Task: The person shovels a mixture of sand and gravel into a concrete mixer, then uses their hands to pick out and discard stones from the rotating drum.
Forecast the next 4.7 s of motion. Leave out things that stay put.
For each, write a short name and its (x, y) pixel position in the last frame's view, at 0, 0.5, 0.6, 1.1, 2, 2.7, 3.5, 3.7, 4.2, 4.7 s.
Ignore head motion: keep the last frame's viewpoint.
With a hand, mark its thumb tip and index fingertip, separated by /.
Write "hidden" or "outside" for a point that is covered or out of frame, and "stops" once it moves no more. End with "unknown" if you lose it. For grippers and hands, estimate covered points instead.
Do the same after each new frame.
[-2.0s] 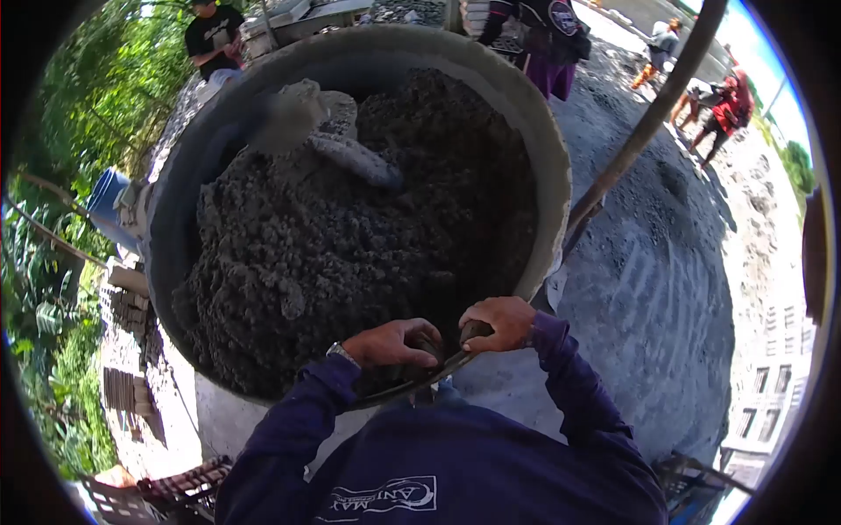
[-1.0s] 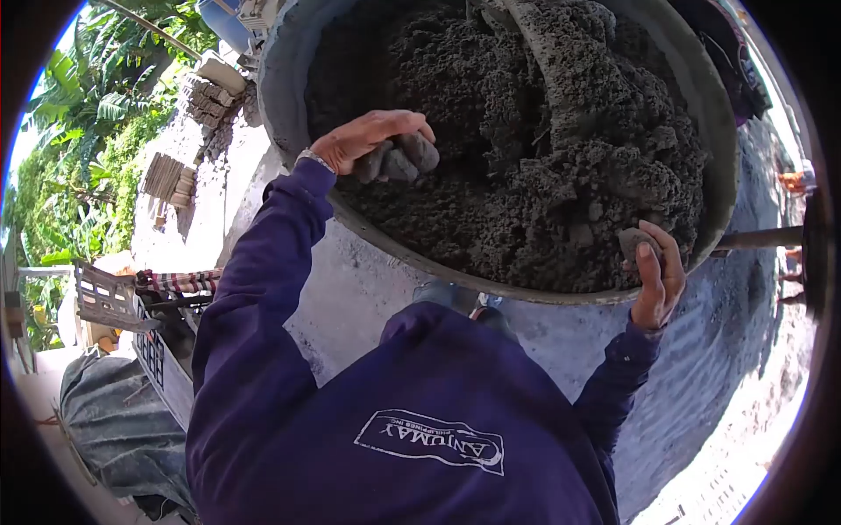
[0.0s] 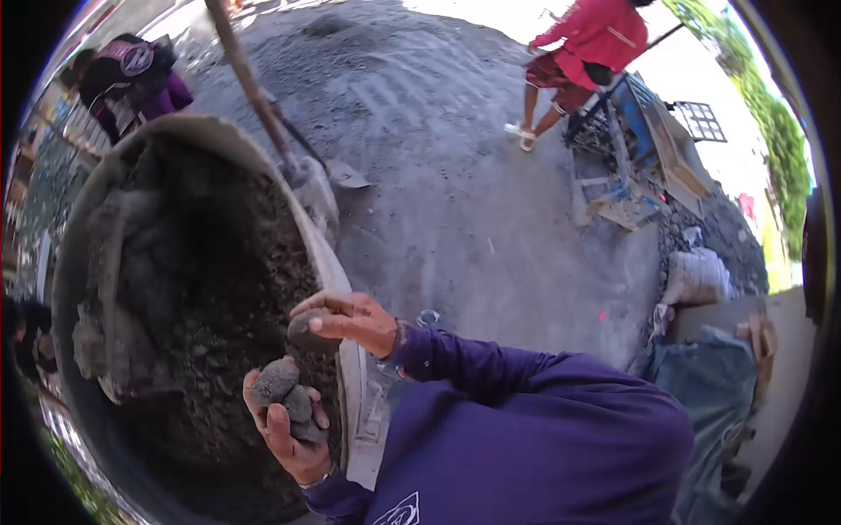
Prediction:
handful of gray stones: (289, 398) (420, 351) (439, 347) hidden hidden hidden hidden hidden hidden hidden
small gray stone: (311, 331) (477, 335) (508, 343) hidden hidden hidden hidden hidden hidden hidden
rounded gray stone: hidden hidden hidden hidden hidden (327, 403) (324, 416) (267, 485) outside outside
left hand: (271, 408)/(252, 369) (418, 335)/(416, 334) (444, 325)/(442, 325) (753, 287)/(755, 267) (288, 424)/(274, 412) (331, 411)/(323, 396) (333, 424)/(323, 406) (275, 483)/(253, 472) outside outside
right hand: (314, 324)/(299, 312) (474, 323)/(470, 334) (507, 327)/(501, 336) (765, 277)/(767, 268) (419, 276)/(418, 274) (361, 275)/(362, 275) (369, 272)/(368, 275) (354, 271)/(352, 271) (296, 288)/(290, 283) (262, 354)/(262, 347)

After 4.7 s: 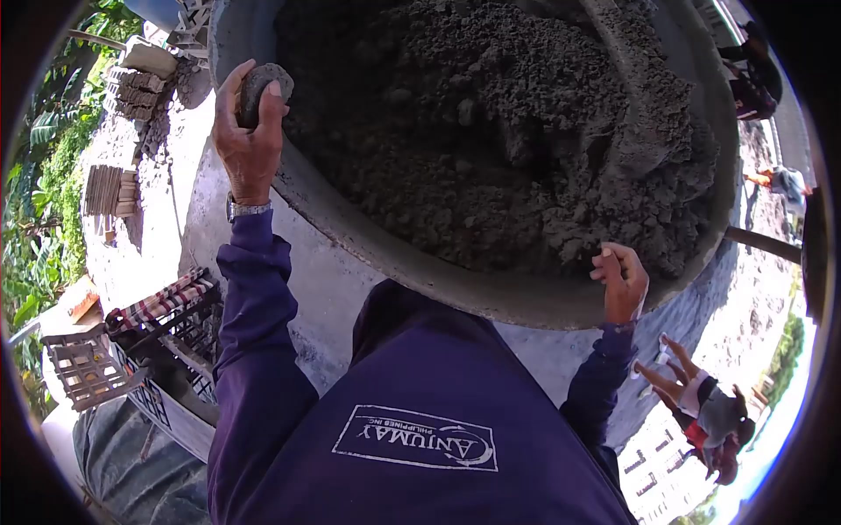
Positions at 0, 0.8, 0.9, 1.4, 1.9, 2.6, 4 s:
rounded gray stone: (264, 92) (270, 82) (269, 84) (275, 88) (287, 92) (312, 99) (506, 256)
cement-coated stone: hidden hidden hidden hidden (447, 170) (540, 259) (623, 290)
left hand: (273, 85)/(257, 64) (285, 76)/(269, 57) (283, 79)/(268, 60) (290, 83)/(275, 64) (302, 89)/(290, 71) (324, 95)/(320, 82) (510, 284)/(501, 275)
right hand: (612, 250)/(610, 243) (445, 171)/(449, 153) (439, 174)/(446, 155) (436, 176)/(447, 152) (444, 178)/(452, 159) (552, 258)/(534, 247) (613, 281)/(632, 293)

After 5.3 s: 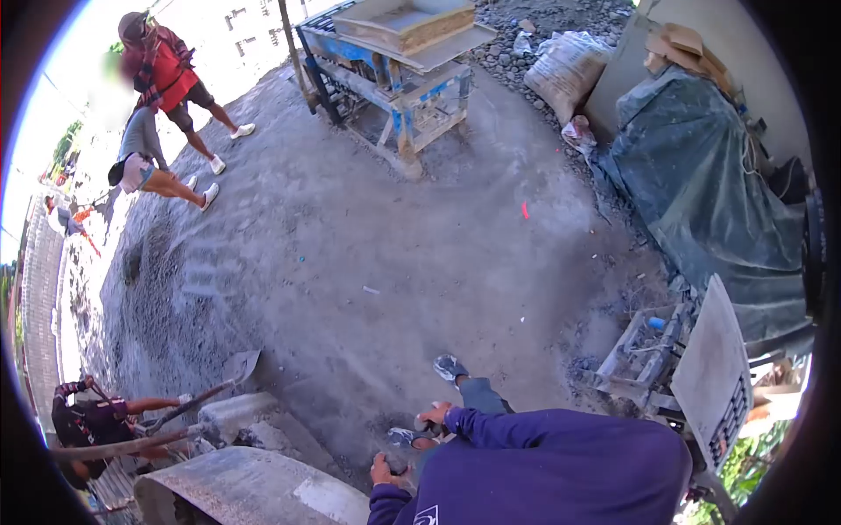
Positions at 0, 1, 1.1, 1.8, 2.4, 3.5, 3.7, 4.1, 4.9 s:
left hand: (377, 452)/(383, 452) (339, 442)/(333, 435) (301, 477)/(296, 472) outside outside (313, 518)/(313, 517) outside/(326, 523) outside outside
right hand: (415, 414)/(427, 408) (426, 364)/(432, 369) (384, 399)/(385, 394) outside outside outside outside outside outside

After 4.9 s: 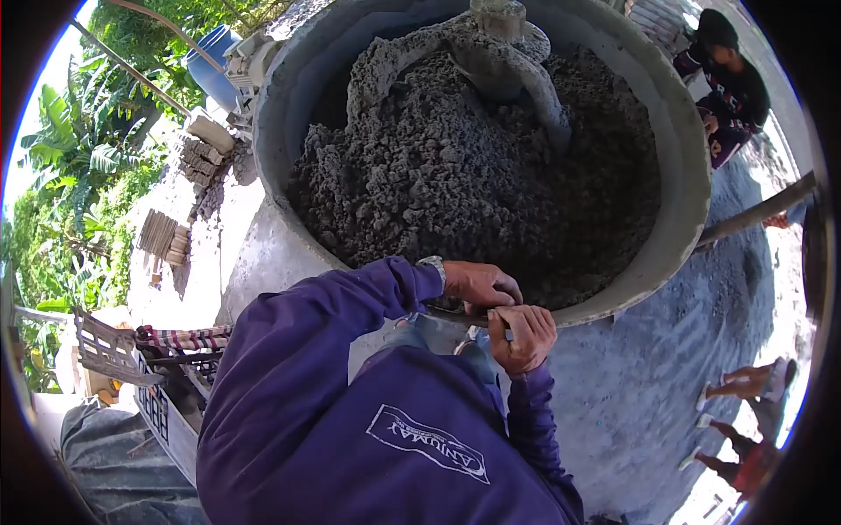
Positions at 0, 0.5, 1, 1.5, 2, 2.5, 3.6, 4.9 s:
large flat gray stone: hidden hidden hidden hidden hidden (365, 198) (465, 208) (553, 261)
left hand: (511, 307)/(513, 303) (280, 132)/(295, 125) (289, 139)/(290, 123) (293, 139)/(289, 129) (294, 137)/(290, 129) (297, 136)/(293, 129) (299, 139)/(293, 133) (355, 219)/(369, 214)
right hand: (500, 313)/(504, 314) (513, 294)/(517, 296) (443, 208)/(456, 205) (370, 169)/(372, 157) (368, 171)/(369, 164) (371, 202)/(376, 192) (470, 215)/(480, 187) (554, 266)/(592, 259)

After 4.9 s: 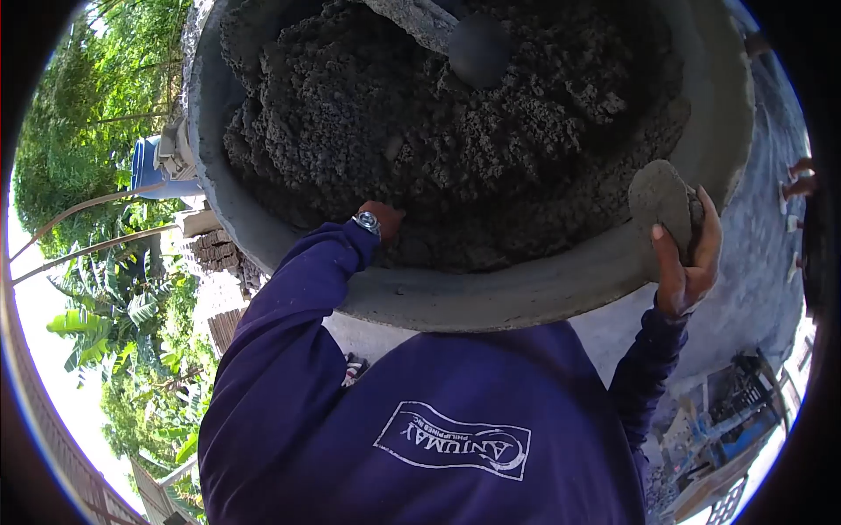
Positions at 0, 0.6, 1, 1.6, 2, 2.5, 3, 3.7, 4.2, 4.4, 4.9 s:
handful of cement-coated stones: hidden (520, 285) (336, 280) (321, 388) (326, 396) (355, 397) (350, 374) (322, 365) (342, 364) (336, 366) (328, 355)
large flat gray stone: (661, 213) (647, 221) (665, 229) (498, 316) (319, 268) hidden hidden hidden hidden hidden hidden
left hand: (389, 233)/(398, 216) (524, 303)/(526, 279) (303, 271)/(337, 227) (302, 390)/(307, 373) (309, 395)/(315, 384) (335, 391)/(344, 388) (337, 370)/(347, 368) (308, 353)/(317, 354) (329, 352)/(340, 352) (323, 353)/(332, 354) (317, 342)/(325, 344)
right hand: (666, 225)/(704, 192) (645, 232)/(689, 197) (671, 243)/(696, 207) (510, 335)/(492, 280) (302, 279)/(302, 226) (326, 157)/(331, 137) (338, 144)/(347, 131) (346, 158)/(357, 150) (349, 192)/(356, 191) (368, 187)/(372, 183) (352, 188)/(345, 175)

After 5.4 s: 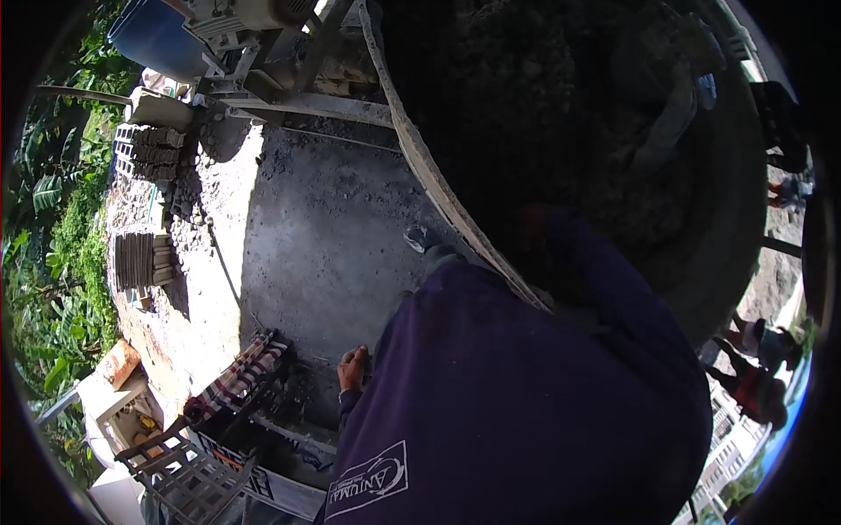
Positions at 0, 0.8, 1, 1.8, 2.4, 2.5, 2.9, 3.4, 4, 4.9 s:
handful of cement-coated stones: (368, 366) (358, 378) (404, 381) (537, 401) (568, 446) (567, 494) hidden hidden hidden hidden
large flat gray stone: hidden (677, 355) (646, 431) (510, 505) (459, 460) (482, 505) hidden hidden hidden hidden
left hand: (361, 347)/(362, 352) (357, 360)/(362, 360) (410, 367)/(410, 364) (554, 397)/(545, 396) (572, 450)/(570, 448) (575, 497)/(570, 495) outside (606, 392)/(605, 385) (592, 467)/(577, 464) (611, 237)/(590, 199)
right hand: (526, 247)/(513, 227) (687, 373)/(699, 327) (652, 446)/(666, 415) (514, 510)/(506, 506) (459, 465)/(457, 460) (477, 512)/(478, 507) outside (455, 467)/(450, 464) (592, 494)/(592, 484) (696, 384)/(696, 377)

